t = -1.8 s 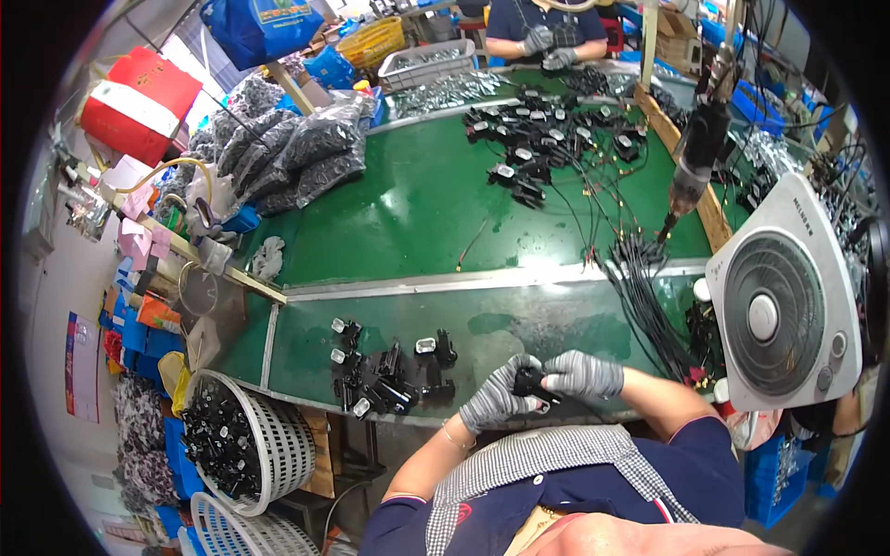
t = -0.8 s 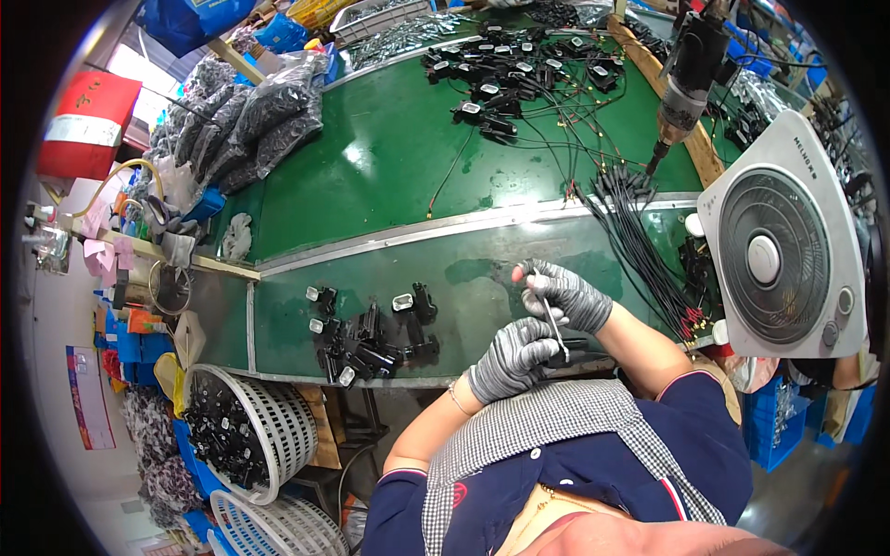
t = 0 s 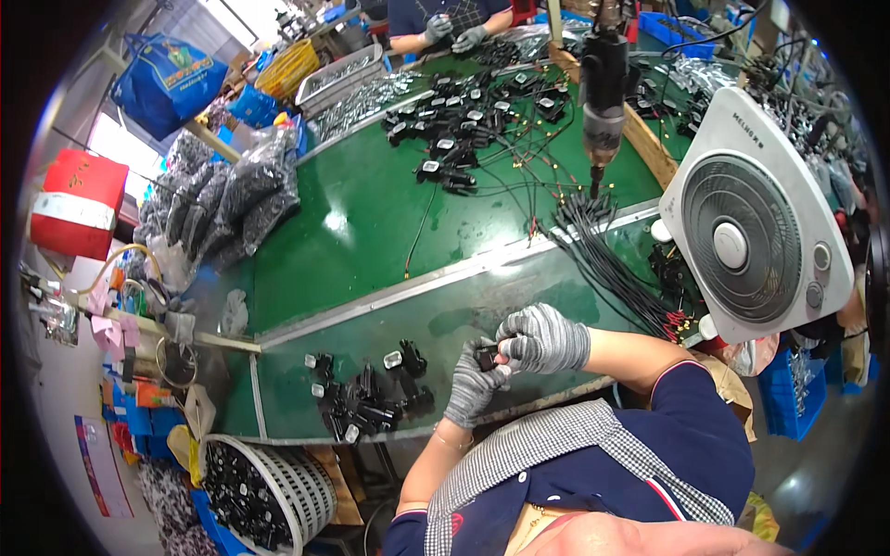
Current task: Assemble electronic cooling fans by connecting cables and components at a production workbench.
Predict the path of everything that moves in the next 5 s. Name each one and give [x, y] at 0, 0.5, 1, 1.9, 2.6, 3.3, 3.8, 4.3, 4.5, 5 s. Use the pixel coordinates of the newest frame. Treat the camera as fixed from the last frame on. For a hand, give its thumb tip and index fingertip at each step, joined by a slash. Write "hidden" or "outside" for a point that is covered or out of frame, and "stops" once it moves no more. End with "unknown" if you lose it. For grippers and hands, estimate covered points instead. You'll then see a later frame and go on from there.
black plastic component with metal clip: [487, 356] [497, 365] [490, 356] [502, 362] [503, 357] [483, 264] [491, 173] stops
black plastic component with metal clip: [406, 359] [406, 359] [406, 359] [406, 359] [406, 359] [406, 359] [411, 354] [416, 350] [428, 351] [462, 355]
small silver wrench: hidden hidden hidden hidden hidden hidden [646, 294] [632, 314] [626, 323] [596, 322]
bunch of black cables: [612, 275] [612, 275] [612, 275] [612, 275] [612, 275] [612, 275] [601, 265] [581, 320] [560, 337] [556, 326]
black cable with terminals: hidden [532, 367] [531, 356] hidden hidden [545, 239] [539, 180] [539, 180] [539, 180] hidden
left hand: [507, 366]/[492, 345] [523, 376]/[505, 355] [519, 368]/[501, 348] [530, 368]/[511, 348] [526, 366]/[513, 351] [496, 255]/[487, 238] [424, 328]/[411, 302] [426, 355]/[413, 334] [438, 340]/[423, 327] [446, 345]/[434, 336]
right hand: [501, 360]/[504, 348] [500, 338]/[499, 327] [513, 322]/[511, 318] [511, 341]/[511, 330] [513, 347]/[515, 344] [610, 246]/[609, 242] [595, 290]/[603, 288] [592, 323]/[597, 318] [570, 337]/[576, 330] [541, 344]/[546, 331]

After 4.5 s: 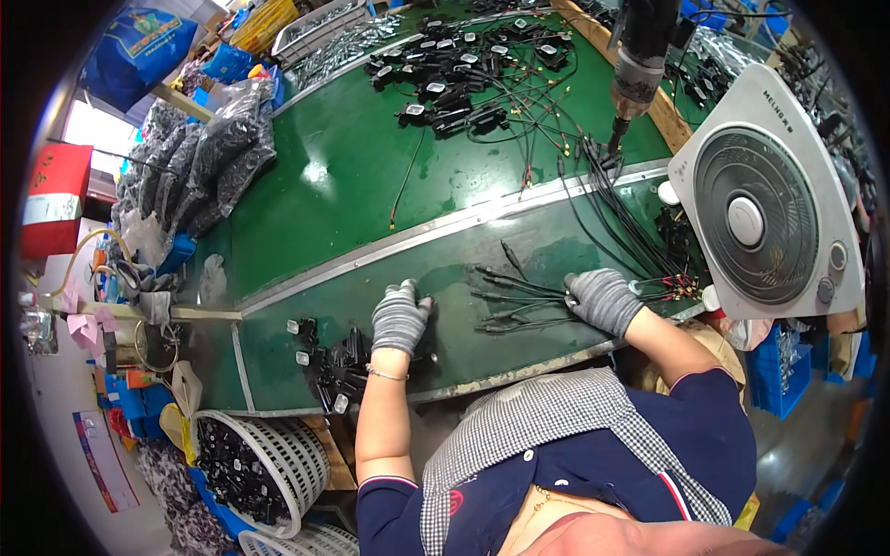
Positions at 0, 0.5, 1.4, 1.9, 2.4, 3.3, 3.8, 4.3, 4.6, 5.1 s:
black plastic component with metal clip: [418, 313] [455, 317] [470, 341] hidden hidden hidden hidden hidden hidden hidden
small silver wrench: [630, 288] [598, 284] [562, 296] hidden hidden hidden hidden hidden hidden hidden
left hand: [428, 300]/[411, 286] [437, 306]/[424, 296] [480, 344]/[473, 327] [495, 336]/[492, 330] [493, 340]/[487, 331] [487, 336]/[483, 330] stops
right hand: [571, 299]/[577, 292] [539, 305]/[544, 291] [503, 336]/[505, 322] [506, 339]/[502, 323] [509, 331]/[509, 324] [504, 331]/[508, 322] stops

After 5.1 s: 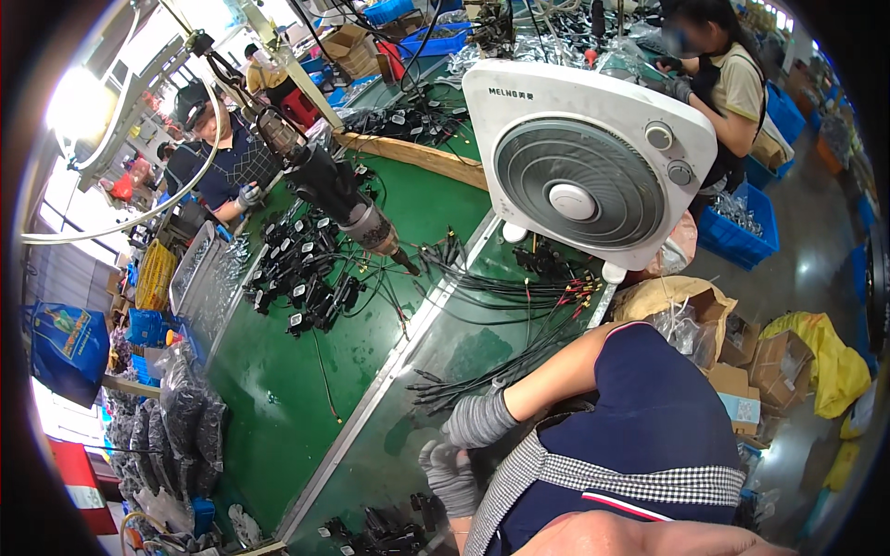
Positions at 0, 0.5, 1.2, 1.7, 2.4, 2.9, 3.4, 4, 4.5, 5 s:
black plastic component with metal clip: hidden hidden [454, 456] [461, 451] [464, 437] [463, 437] [488, 437] [455, 407] [351, 349] [333, 342]
black plastic component with metal clip: [421, 507] [421, 507] [421, 507] [421, 507] [421, 507] [421, 507] [421, 507] [421, 507] [421, 507] [433, 490]
small silver wrench: hidden hidden hidden hidden hidden [427, 390] [463, 420] hidden hidden hidden
black cable with terminals: hidden hidden [472, 434] hidden hidden hidden [503, 404] [444, 371] [404, 347] [387, 357]
black cable with terminals: hidden hidden hidden hidden hidden hidden hidden hidden [475, 400] [460, 421]
left hand: [459, 450]/[457, 451] [463, 449]/[455, 447] [473, 459]/[442, 447] [473, 458]/[446, 447] [473, 441]/[453, 436] [471, 440]/[442, 438] [496, 443]/[475, 433] [472, 410]/[443, 399] [369, 396]/[332, 383] [454, 488]/[434, 482]
right hand: [467, 444]/[467, 435] [469, 443]/[467, 434] [463, 448]/[465, 429] [445, 442]/[448, 431] [413, 433]/[408, 428] [390, 332]/[404, 345] [398, 396]/[411, 404] [416, 373]/[415, 370] [421, 352]/[422, 349] [472, 421]/[468, 408]

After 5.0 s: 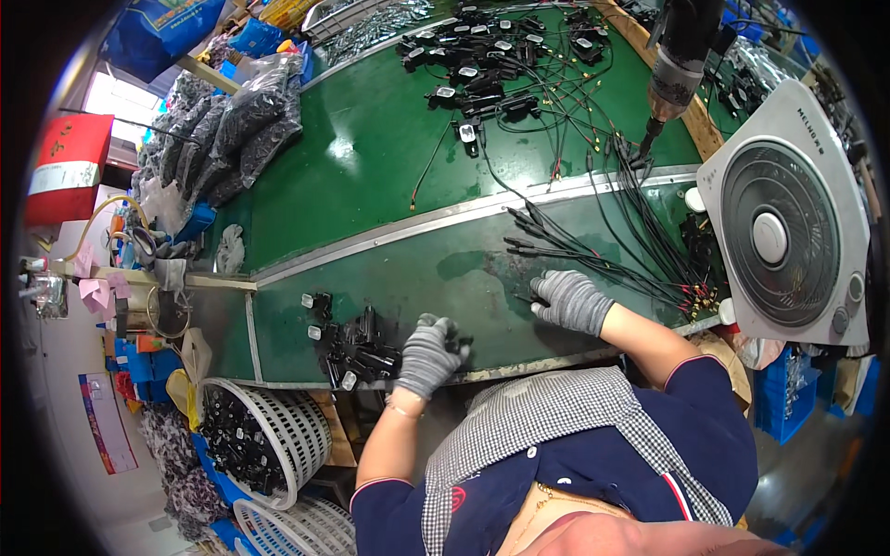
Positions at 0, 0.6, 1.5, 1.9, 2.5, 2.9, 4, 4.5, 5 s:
black plastic component with metal clip: [452, 339] [489, 329] [503, 329] [503, 323] [511, 329] [509, 328] [505, 325] stops
black cable with terminals: [537, 300] [531, 312] [534, 319] [536, 315] [539, 320] hidden hidden hidden hidden
left hand: [463, 350]/[452, 331] [472, 312]/[486, 305] [490, 338]/[490, 322] [490, 324]/[478, 292] [518, 331]/[514, 318] [510, 327]/[505, 318] [505, 322]/[503, 316] stops
right hand: [536, 308]/[541, 293] [534, 315]/[535, 302] [522, 330]/[517, 316] [533, 322]/[533, 309] [522, 334]/[528, 318] [527, 323]/[527, 316] [516, 323]/[522, 312] stops

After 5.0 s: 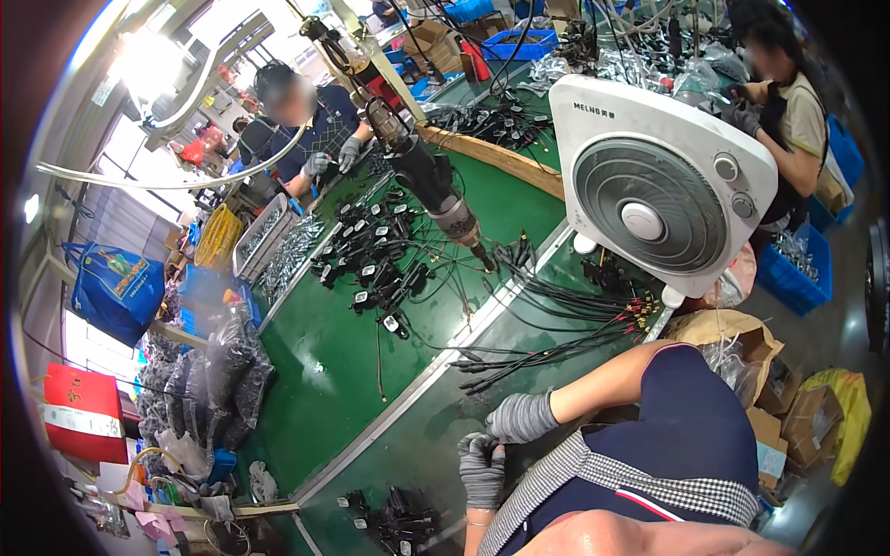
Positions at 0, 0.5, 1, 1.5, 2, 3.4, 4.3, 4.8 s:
black plastic component with metal clip: [494, 448] [488, 445] [485, 451] [481, 451] [487, 458] [522, 444] [516, 444] [511, 449]
small silver wrench: hidden hidden hidden hidden hidden [520, 414] [502, 411] [493, 420]
left hand: [498, 446]/[491, 442] [493, 447]/[475, 435] [511, 456]/[487, 436] [506, 457]/[486, 441] [511, 464]/[491, 448] [531, 451]/[510, 438] [520, 456]/[491, 439] [525, 452]/[493, 439]
right hand: [506, 440]/[508, 431] [497, 441]/[505, 427] [497, 450]/[504, 444] [498, 454]/[503, 440] [492, 453]/[504, 444] [481, 388]/[488, 393] [458, 385]/[463, 389] [452, 378]/[459, 383]

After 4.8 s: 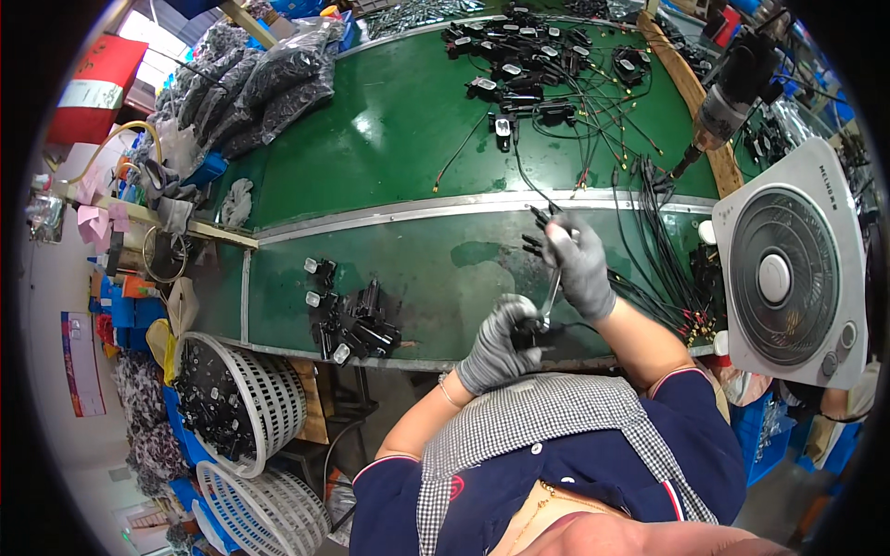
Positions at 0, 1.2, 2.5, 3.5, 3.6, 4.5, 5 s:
black plastic component with metal clip: [530, 334] [550, 129] stops
black plastic component with metal clip: [370, 300] [370, 300] [515, 306] [524, 331] [523, 333] [522, 328] hidden
small silver wrench: [551, 297] [641, 271] hidden [586, 317] [584, 318] [586, 311] [586, 308]
black cable with terminals: [578, 325] [550, 177] [550, 177] hidden hidden hidden hidden
black cable with terminals: hidden hidden [553, 298] [633, 332] [635, 333] hidden hidden
left hand: [545, 350]/[533, 314] [450, 275]/[445, 250] [505, 312]/[505, 295] [516, 321]/[510, 318] [514, 324]/[509, 319] [510, 326]/[509, 316] [507, 329]/[503, 321]
right hand: [551, 225]/[548, 235] [659, 218]/[649, 217] [562, 303]/[553, 293] [517, 325]/[525, 316] stops

